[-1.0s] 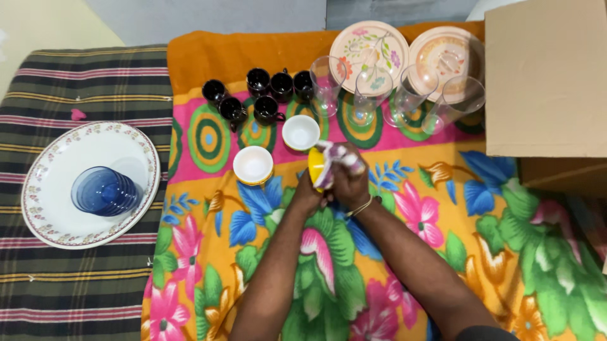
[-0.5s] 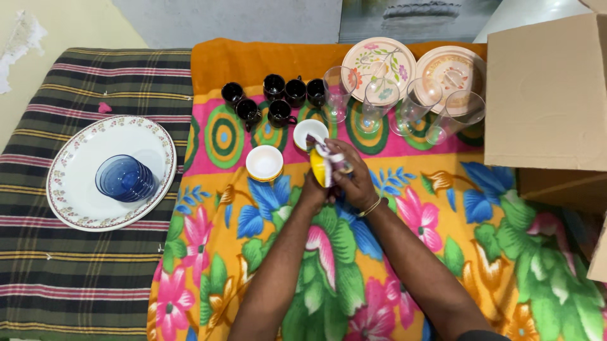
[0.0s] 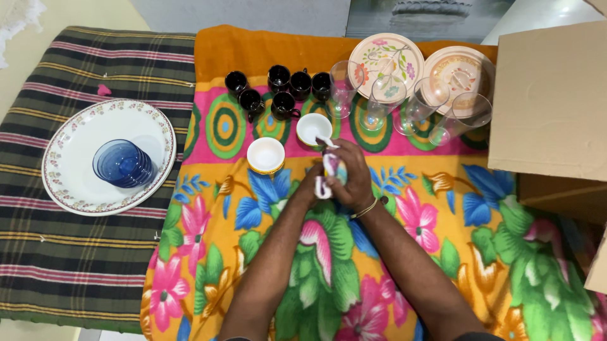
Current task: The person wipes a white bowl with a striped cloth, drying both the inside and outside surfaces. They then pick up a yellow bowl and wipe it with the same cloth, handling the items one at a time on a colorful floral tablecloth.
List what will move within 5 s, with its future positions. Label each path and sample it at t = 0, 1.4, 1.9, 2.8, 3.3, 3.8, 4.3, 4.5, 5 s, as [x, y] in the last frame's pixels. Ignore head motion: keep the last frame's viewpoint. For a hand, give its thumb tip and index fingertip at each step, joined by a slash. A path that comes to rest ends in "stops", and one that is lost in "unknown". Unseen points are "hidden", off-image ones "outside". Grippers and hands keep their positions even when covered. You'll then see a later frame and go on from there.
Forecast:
small yellow cup-shaped bowl: [328, 172] [324, 160] [330, 163] [342, 170] [337, 159] [331, 147] [336, 148] [338, 148] [343, 148]
striped cloth: [330, 170] [331, 169] [326, 172] [349, 170] [336, 157] [335, 177] [353, 173] [346, 159] [354, 154]
left hand: [335, 163]/[342, 166] [326, 162]/[325, 160] [326, 167]/[333, 166] [344, 167]/[349, 174] [349, 167]/[351, 157] [335, 148]/[334, 150] [346, 173]/[349, 166] [344, 161]/[350, 158] [356, 168]/[339, 136]
right hand: [327, 176]/[332, 150] [330, 165]/[332, 140] [326, 169]/[331, 142] [356, 161]/[344, 135] [330, 166]/[334, 141] [336, 150]/[340, 128] [359, 149]/[346, 147] [351, 145]/[347, 130] [360, 138]/[353, 136]

